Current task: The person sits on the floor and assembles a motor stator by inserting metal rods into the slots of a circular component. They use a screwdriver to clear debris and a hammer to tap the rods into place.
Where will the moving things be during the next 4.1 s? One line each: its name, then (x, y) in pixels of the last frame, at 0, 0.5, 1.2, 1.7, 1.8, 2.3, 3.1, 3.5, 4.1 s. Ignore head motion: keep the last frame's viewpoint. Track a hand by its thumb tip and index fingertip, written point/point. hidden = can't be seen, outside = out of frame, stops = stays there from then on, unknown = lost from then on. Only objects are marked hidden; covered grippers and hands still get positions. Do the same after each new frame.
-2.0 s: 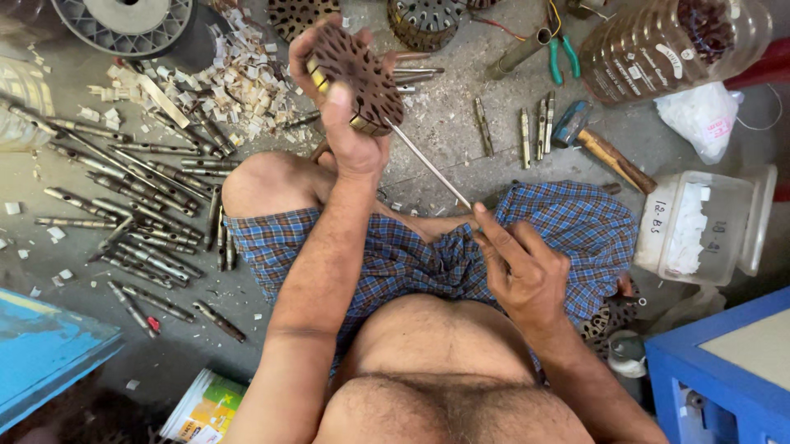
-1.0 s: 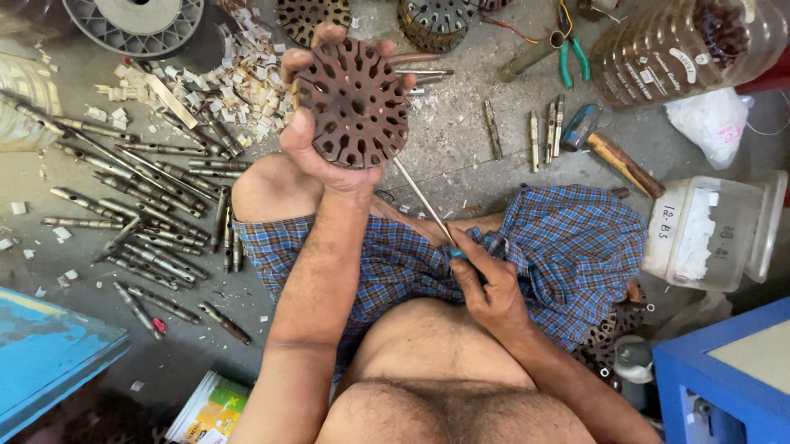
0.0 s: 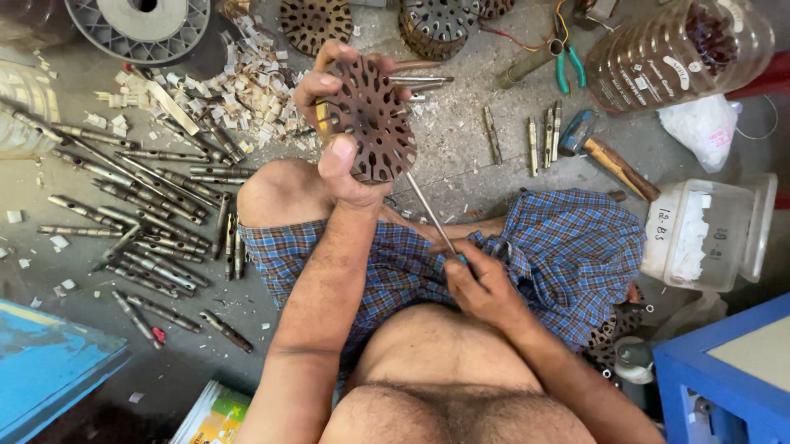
round slotted metal stator core: (367, 120) (376, 123) (393, 130) (398, 128) (395, 124) (404, 131) (400, 128) (408, 126) (411, 119)
blue-handled screwdriver: (439, 229) (440, 236) (446, 236) (448, 235) (447, 233) (449, 236) (460, 225) (464, 214) (476, 230)
left hand: (353, 146)/(341, 92) (365, 151)/(352, 96) (404, 159)/(372, 103) (412, 166)/(379, 111) (417, 168)/(383, 115) (419, 169)/(386, 116) (344, 122)/(373, 79) (351, 117)/(385, 81) (333, 113)/(393, 36)
right hand: (454, 262)/(435, 254) (455, 265)/(436, 270) (457, 259)/(448, 281) (456, 261)/(451, 281) (453, 260)/(448, 277) (457, 257)/(455, 279) (459, 249)/(460, 244) (458, 244)/(469, 239) (493, 254)/(461, 247)

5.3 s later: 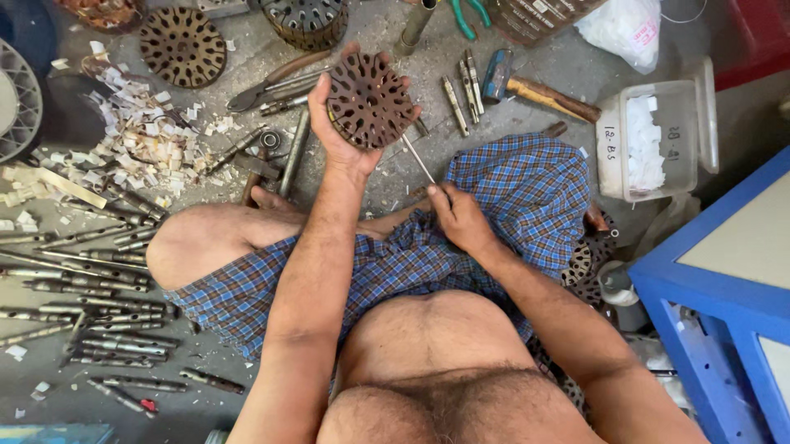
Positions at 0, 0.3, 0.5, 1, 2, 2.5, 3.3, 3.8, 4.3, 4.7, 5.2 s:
round slotted metal stator core: (368, 101) (368, 98) (371, 97) (381, 98) (388, 106) (392, 106) (382, 104) (377, 95) (380, 96) (388, 109) (375, 103)
thin rusty slotted lamination disc: hidden hidden hidden hidden hidden hidden hidden hidden hidden (404, 92) (461, 66)
blue-handled screwdriver: (430, 176) (435, 178) (434, 173) (442, 172) (449, 187) (448, 187) (438, 191) (433, 193) (425, 188) (430, 168) (484, 180)
left hand: (320, 77)/(357, 42) (322, 74)/(363, 43) (325, 71)/(367, 41) (337, 71)/(382, 44) (336, 75)/(399, 56) (346, 69)/(408, 58) (332, 79)/(390, 48) (333, 81)/(375, 41) (336, 79)/(376, 40) (352, 85)/(389, 62) (328, 79)/(376, 59)
right hand: (431, 186)/(435, 196) (441, 184)/(438, 210) (438, 181)/(440, 194) (443, 183)/(447, 200) (461, 189)/(443, 216) (456, 194)/(444, 215) (444, 193)/(429, 211) (444, 196)/(421, 205) (429, 197)/(420, 214) (423, 180)/(426, 179) (478, 185)/(463, 181)

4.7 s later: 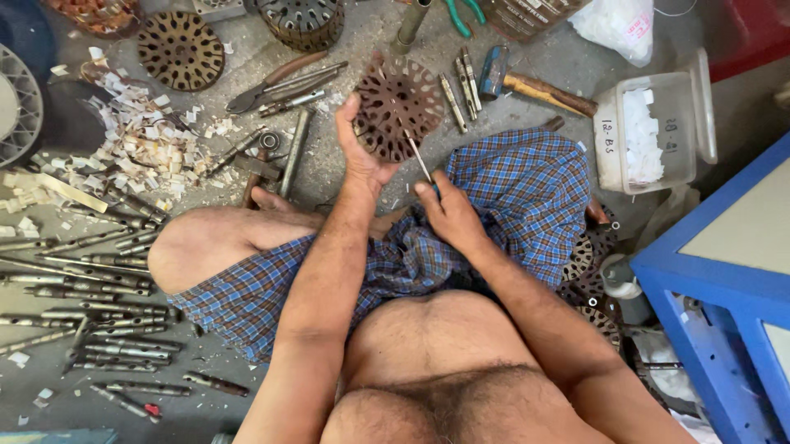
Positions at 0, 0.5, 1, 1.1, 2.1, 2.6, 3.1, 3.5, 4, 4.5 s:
round slotted metal stator core: (385, 117) (372, 111) (372, 111) (361, 117) (357, 90) (358, 76) (370, 106) (377, 123) (379, 129) (397, 114)
thin rusty slotted lamination disc: (401, 101) (457, 76) (414, 129) (414, 129) (373, 145) (376, 138) (190, 282) outside hidden hidden
blue-handled screwdriver: (427, 175) (481, 187) (482, 201) (486, 209) (453, 236) stops
left hand: (350, 94)/(385, 71) (325, 89)/(373, 68) (339, 93)/(347, 98) (336, 104)/(324, 121) (349, 85)/(338, 79) (360, 82)/(346, 69) (361, 90)/(354, 89) (363, 96)/(354, 93) (355, 100)/(361, 103) (379, 109)/(381, 109)
right hand: (420, 187)/(424, 186) (476, 192)/(460, 188) (484, 228)/(492, 209) (491, 235)/(501, 218) (370, 149)/(392, 110) (384, 134)/(398, 106) (309, 187)/(298, 159) (153, 420)/(84, 403) (413, 113)/(413, 97) (436, 113)/(427, 107)

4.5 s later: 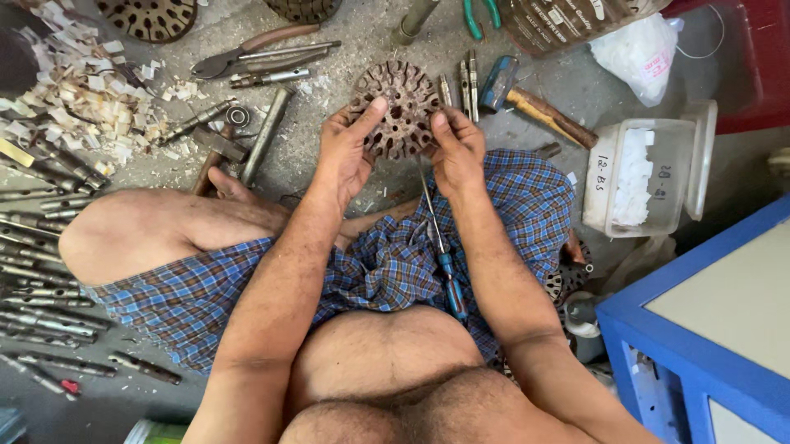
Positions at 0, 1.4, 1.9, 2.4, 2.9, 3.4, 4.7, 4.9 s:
round slotted metal stator core: (395, 110) (314, 105) (356, 117) (347, 122) (342, 119) (348, 135) (355, 118) (352, 121)
blue-headed hammer with wooden handle: (537, 109) (417, 132) (402, 125) stops
bunch of short steel rods: (462, 89) (462, 89) (457, 70) (452, 39) (472, 60) stops
short dull steel rod: (395, 84) (395, 84) (435, 69) (438, 55) (447, 69) stops
left hand: (377, 103)/(379, 102) (303, 94)/(296, 91) (352, 107)/(336, 96) (337, 92)/(331, 94) (332, 91)/(311, 90) (328, 95)/(323, 90) (343, 98)/(336, 89) (343, 99)/(336, 90)
right hand: (438, 116)/(428, 106) (375, 141)/(374, 113) (433, 98)/(452, 70) (443, 83)/(445, 61) (377, 97)/(372, 86) (265, 101)/(254, 81) (564, 191)/(563, 188) (573, 177)/(583, 164)

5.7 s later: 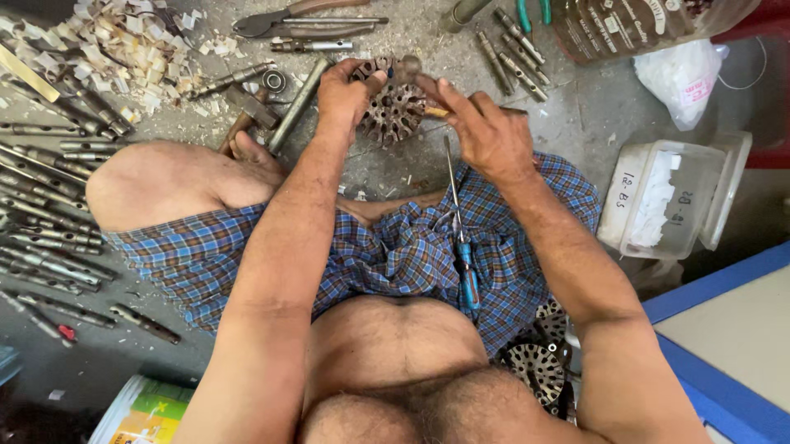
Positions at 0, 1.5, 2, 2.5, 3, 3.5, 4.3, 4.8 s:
round slotted metal stator core: (388, 101) (382, 83) (382, 79) (382, 83) (383, 80) (383, 84) (385, 81) (385, 78)
small dark steel hammer: (444, 99) (458, 104) (450, 107) (437, 109) (440, 114) (439, 121) (457, 98) (439, 106)
left hand: (384, 76)/(376, 66) (369, 64)/(360, 58) (369, 62)/(354, 56) (370, 62)/(361, 56) (370, 58)/(360, 53) (373, 60)/(364, 59) (365, 81)/(359, 76) (367, 79)/(361, 80)
right hand: (447, 119)/(448, 80) (456, 125)/(458, 88) (449, 124)/(454, 90) (445, 127)/(441, 91) (444, 127)/(437, 92) (445, 138)/(437, 102) (454, 118)/(462, 79) (442, 126)/(444, 89)

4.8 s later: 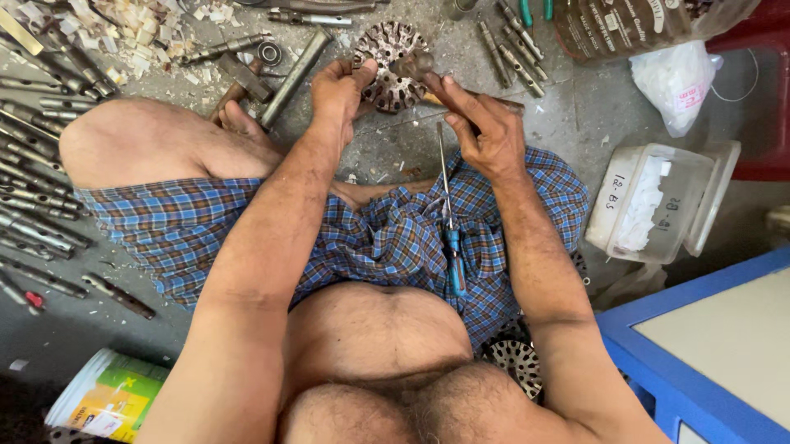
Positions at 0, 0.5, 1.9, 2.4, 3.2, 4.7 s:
round slotted metal stator core: (391, 65) (396, 66) (392, 69) (418, 55) (474, 95) (342, 40)
small dark steel hammer: (447, 96) (436, 108) (478, 98) (581, 149) (602, 143) (602, 143)
left hand: (373, 65)/(367, 66) (375, 69)/(371, 71) (374, 67)/(370, 67) (393, 60)/(383, 56) (432, 110)/(437, 56) (281, 5)/(304, 26)
right hand: (447, 117)/(452, 80) (441, 123)/(442, 86) (476, 117)/(476, 74) (574, 165)/(584, 129) (512, 119)/(510, 91) (510, 119)/(488, 81)

